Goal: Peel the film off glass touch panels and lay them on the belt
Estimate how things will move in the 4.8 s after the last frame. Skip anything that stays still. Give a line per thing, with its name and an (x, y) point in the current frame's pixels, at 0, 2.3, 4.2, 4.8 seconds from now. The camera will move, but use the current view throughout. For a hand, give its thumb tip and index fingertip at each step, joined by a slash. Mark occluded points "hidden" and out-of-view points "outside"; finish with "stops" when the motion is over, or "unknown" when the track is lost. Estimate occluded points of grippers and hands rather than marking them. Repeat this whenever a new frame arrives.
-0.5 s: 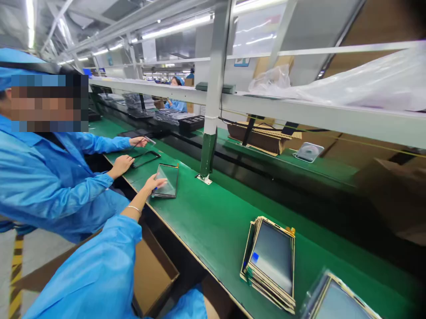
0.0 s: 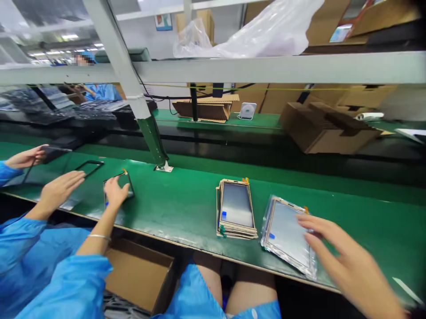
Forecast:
glass touch panel: (237, 205) hidden (243, 241) (243, 263)

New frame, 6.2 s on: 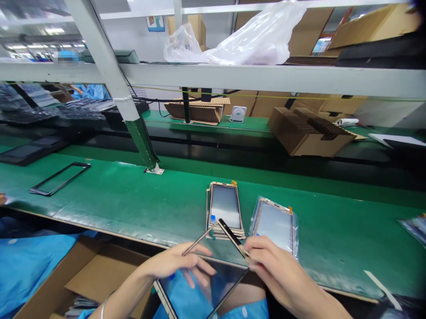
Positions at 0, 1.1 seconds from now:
glass touch panel: (202, 276) (222, 250)
tan paper backing strip: (247, 254) (288, 282)
left hand: (201, 260)/(210, 257) (221, 234)/(227, 228)
right hand: (260, 260)/(255, 271) outside

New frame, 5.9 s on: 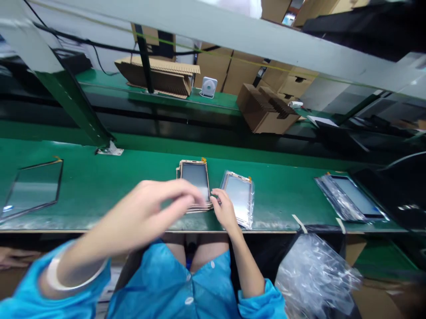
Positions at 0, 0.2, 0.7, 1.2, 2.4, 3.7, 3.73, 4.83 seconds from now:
glass touch panel: (194, 180) (193, 183) (194, 184) (196, 193) (183, 247) (180, 261) (180, 261) (186, 253)
tan paper backing strip: hidden hidden hidden hidden hidden (209, 221) (208, 222) (223, 220)
right hand: (214, 198)/(210, 195) (206, 190)/(205, 184) (204, 189)/(204, 184) (224, 177)/(212, 181) (228, 198)/(219, 207) (203, 210)/(198, 213) (203, 210)/(198, 214) (222, 215)/(219, 214)

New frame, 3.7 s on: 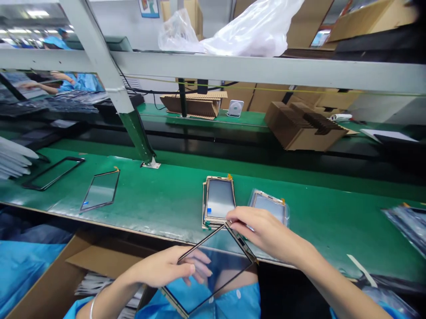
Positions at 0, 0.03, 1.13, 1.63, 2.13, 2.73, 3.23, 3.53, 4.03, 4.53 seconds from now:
glass touch panel: (208, 269) (208, 269) (213, 264) (215, 268) (210, 212) (229, 215) (220, 224) (208, 218) (201, 213) (196, 213)
tan paper backing strip: (236, 236) (236, 236) (252, 238) (249, 248) outside hidden hidden hidden hidden hidden
left hand: (199, 270)/(210, 265) (199, 271)/(210, 266) (204, 264)/(216, 260) (205, 273)/(225, 266) (207, 213)/(210, 204) (220, 218)/(224, 205) (215, 229)/(217, 210) (197, 218)/(200, 203) (189, 221)/(193, 203) (184, 222)/(188, 205)
right hand: (231, 223)/(226, 226) (231, 224)/(226, 227) (250, 232)/(247, 231) (248, 239)/(249, 247) unknown

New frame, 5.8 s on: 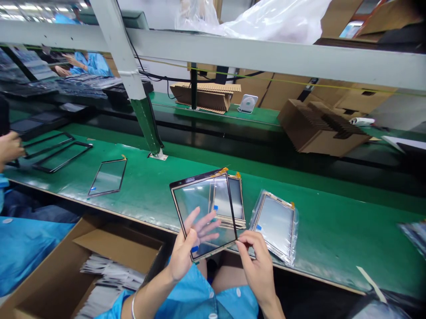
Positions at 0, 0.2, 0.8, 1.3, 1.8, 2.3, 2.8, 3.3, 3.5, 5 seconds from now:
glass touch panel: (204, 214) (205, 216) (199, 214) (198, 216) (196, 215) (197, 218) (197, 225) (210, 216) (221, 234) (147, 184)
left hand: (191, 228)/(197, 209) (193, 230)/(199, 211) (187, 229)/(191, 210) (187, 236)/(190, 216) (186, 232)/(189, 213) (187, 240)/(189, 219) (190, 253)/(193, 231) (198, 220)/(204, 206) (196, 217)/(214, 213) (147, 184)/(139, 177)
right hand: (240, 241)/(239, 244) (240, 240)/(237, 245) (238, 240)/(237, 238) (238, 238)/(238, 241) (236, 237)/(235, 238) (237, 237)/(237, 238) (236, 236)/(237, 239) (225, 247)/(221, 251) (235, 202)/(238, 209) unknown

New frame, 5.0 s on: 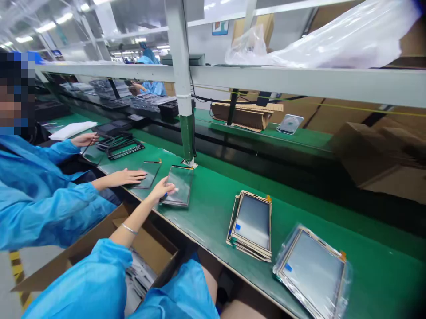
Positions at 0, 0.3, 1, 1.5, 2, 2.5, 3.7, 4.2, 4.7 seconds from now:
glass touch panel: (252, 222) (252, 222) (256, 219) (254, 218) (255, 217) (251, 262) (228, 283) (236, 290) (244, 258)
tan paper backing strip: hidden hidden hidden hidden hidden hidden outside (283, 297) hidden
left hand: (178, 186)/(172, 178) (181, 185)/(174, 172) (247, 222)/(243, 209) (249, 213)/(243, 199) (259, 213)/(254, 206) (242, 256)/(250, 246) (217, 260)/(231, 263) (230, 288)/(244, 286) (239, 246)/(247, 241)

